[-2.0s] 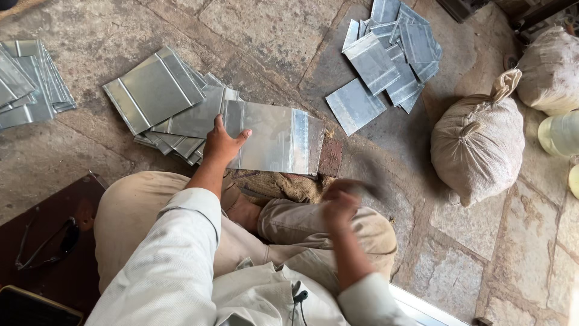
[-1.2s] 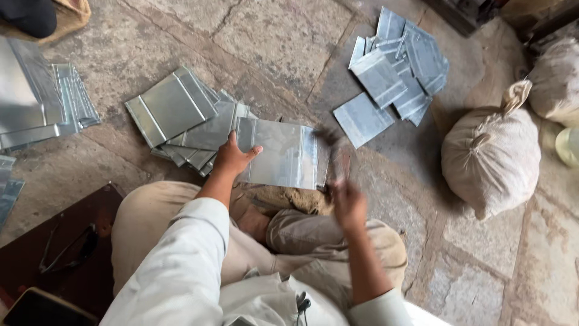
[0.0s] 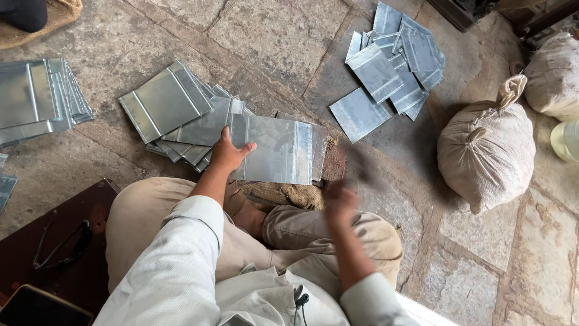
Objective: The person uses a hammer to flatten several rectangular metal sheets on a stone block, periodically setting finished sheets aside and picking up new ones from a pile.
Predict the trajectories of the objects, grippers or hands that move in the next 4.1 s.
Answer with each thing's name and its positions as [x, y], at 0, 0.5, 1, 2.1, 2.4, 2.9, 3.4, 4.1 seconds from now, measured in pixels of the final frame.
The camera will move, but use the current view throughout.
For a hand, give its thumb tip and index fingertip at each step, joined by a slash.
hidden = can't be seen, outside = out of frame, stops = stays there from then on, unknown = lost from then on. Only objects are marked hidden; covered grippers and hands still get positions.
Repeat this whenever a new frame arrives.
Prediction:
hammer: [355, 174] [515, 215] [443, 146] [305, 161] [511, 164] [352, 133] [315, 157] [307, 156]
rectangular metal sheet: [273, 149] [269, 151] [269, 153] [268, 157] stops
right hand: [352, 187]/[337, 185] [444, 203]/[416, 180] [422, 178]/[403, 181] [326, 181]/[322, 194] [456, 181]/[433, 177] [351, 165]/[342, 172] [325, 175]/[323, 185] [318, 178]/[316, 189]

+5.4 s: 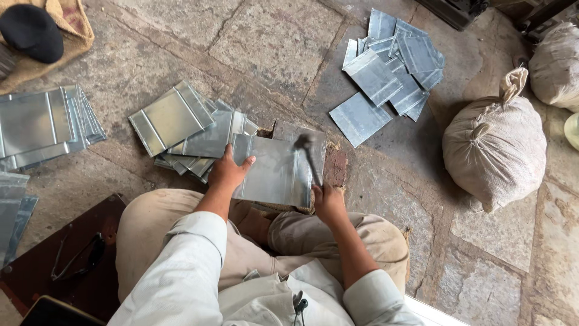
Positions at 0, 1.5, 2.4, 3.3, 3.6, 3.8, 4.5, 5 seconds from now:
hammer: [310, 160] [334, 142] [425, 121] [320, 156] [393, 115] [436, 152] [407, 161] [435, 122]
rectangular metal sheet: [271, 169] [275, 170] [274, 163] [278, 159] [275, 161] [276, 160] [273, 158] [270, 156]
left hand: [254, 159]/[228, 144] [256, 156]/[232, 143] [254, 152]/[231, 145] [248, 150]/[229, 144] stops
right hand: [321, 178]/[327, 178] [336, 164]/[341, 153] [386, 161]/[383, 159] [324, 179]/[323, 178] [377, 160]/[374, 163] [385, 171]/[380, 171] [368, 178]/[368, 168] [395, 165]/[392, 160]

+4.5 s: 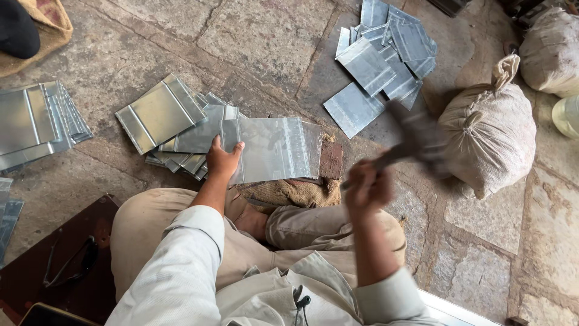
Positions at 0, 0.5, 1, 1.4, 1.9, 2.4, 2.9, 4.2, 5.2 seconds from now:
hammer: [403, 151] [432, 111] [339, 124] [321, 159] [405, 158] [365, 134] [325, 161] [306, 143] [313, 132]
left hand: [243, 143]/[218, 135] [240, 141]/[216, 133] [238, 139]/[214, 133] [237, 140]/[213, 134] [235, 137]/[213, 132] [235, 136]/[212, 132] [232, 136]/[211, 132] [239, 139]/[218, 132] [238, 140]/[218, 134]
right hand: [364, 169]/[363, 159] [391, 156]/[389, 151] [342, 162]/[346, 151] [319, 186]/[317, 182] [367, 185]/[365, 173] [353, 174]/[351, 166] [325, 193]/[329, 185] [312, 164]/[312, 163] [317, 151]/[316, 156]

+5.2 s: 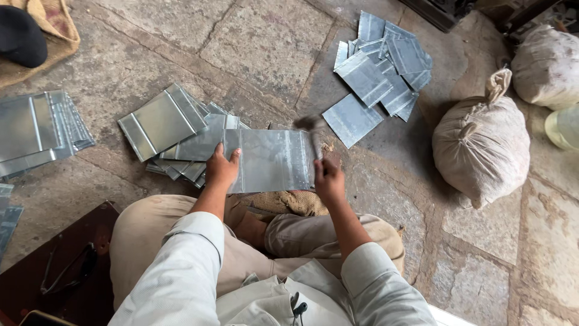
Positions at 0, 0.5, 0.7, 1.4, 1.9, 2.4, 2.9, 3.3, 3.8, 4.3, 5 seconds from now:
hammer: [313, 141] [327, 165] [336, 171] [367, 158] [345, 169] [314, 179] [346, 150] [350, 132] [330, 141] [357, 126] [328, 180]
rectangular metal sheet: [270, 160] [264, 154] [268, 133] [269, 149] [265, 149] [264, 150] [265, 155] [266, 156] [265, 160] [258, 158] [254, 154]
left hand: [240, 150]/[220, 144] [236, 143]/[230, 152] [246, 141]/[241, 144] [246, 162]/[233, 160] [238, 156]/[230, 152] [236, 157]/[226, 153] [236, 160]/[222, 151] [236, 162]/[223, 152] [234, 165]/[222, 155] [234, 165]/[222, 159] [224, 155]/[220, 160]
right hand: [318, 161]/[316, 165] [329, 184]/[325, 190] [337, 185]/[331, 190] [358, 181]/[355, 183] [341, 184]/[343, 178] [319, 198]/[323, 191] [333, 172]/[333, 172] [339, 160]/[343, 154] [323, 164]/[329, 154] [346, 158]/[352, 148] [323, 193]/[322, 195]

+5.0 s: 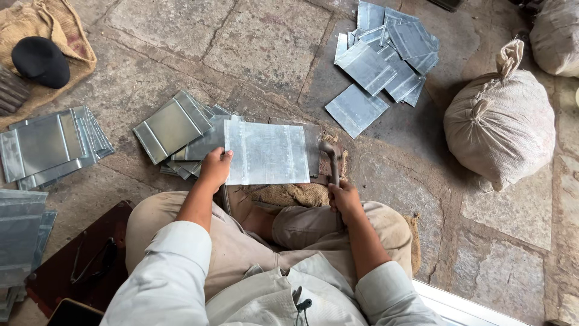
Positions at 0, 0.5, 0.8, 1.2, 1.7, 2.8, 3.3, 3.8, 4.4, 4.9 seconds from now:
rectangular metal sheet: [266, 153] [297, 78] [381, 71] stops
ridged rectangular metal sheet: [173, 127] [173, 127] [173, 127] [173, 127] [170, 123] [172, 109] [284, 150] [281, 145] [273, 147] [271, 146]
left hand: [230, 153]/[228, 159] [274, 106]/[275, 102] [346, 108]/[345, 102] [213, 145]/[213, 146] [168, 136]/[167, 152] [166, 123]/[164, 123] [237, 141]/[247, 133] [259, 159]/[247, 160] [248, 167]/[230, 152] [248, 163]/[228, 156]

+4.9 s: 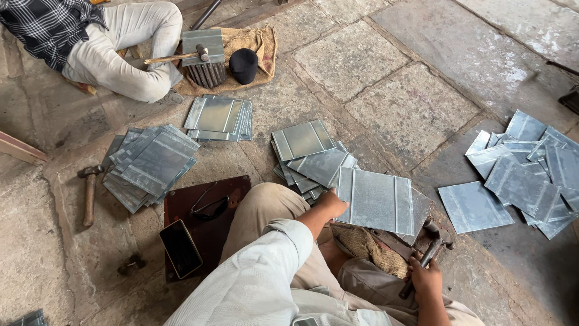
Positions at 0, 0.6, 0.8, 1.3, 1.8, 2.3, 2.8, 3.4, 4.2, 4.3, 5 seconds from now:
hammer: [429, 251] [427, 248] [430, 250] [433, 252] [454, 254] outside [446, 243] [412, 248] [423, 255] [423, 255] [415, 245]
ridged rectangular metal sheet: [375, 200] [371, 199] [375, 200] [378, 200] [376, 199] [372, 188] [371, 186] [372, 188] [373, 189] [374, 189] [367, 183]
left hand: [347, 203]/[333, 190] [347, 196]/[326, 179] [346, 202]/[327, 186] [354, 205]/[340, 192] [348, 199]/[338, 195] [354, 187]/[333, 183] [355, 187]/[333, 174] [358, 190]/[334, 175] [360, 193]/[339, 177] [361, 192]/[338, 176] [352, 185]/[331, 172]
right hand: [411, 258]/[415, 259] [409, 256]/[414, 257] [409, 255]/[414, 255] [416, 256]/[421, 254] [435, 272]/[434, 272] outside/[553, 321] [434, 274]/[439, 276] [401, 283]/[409, 280] [415, 272]/[408, 284] [417, 271]/[408, 280] [413, 258]/[405, 260]

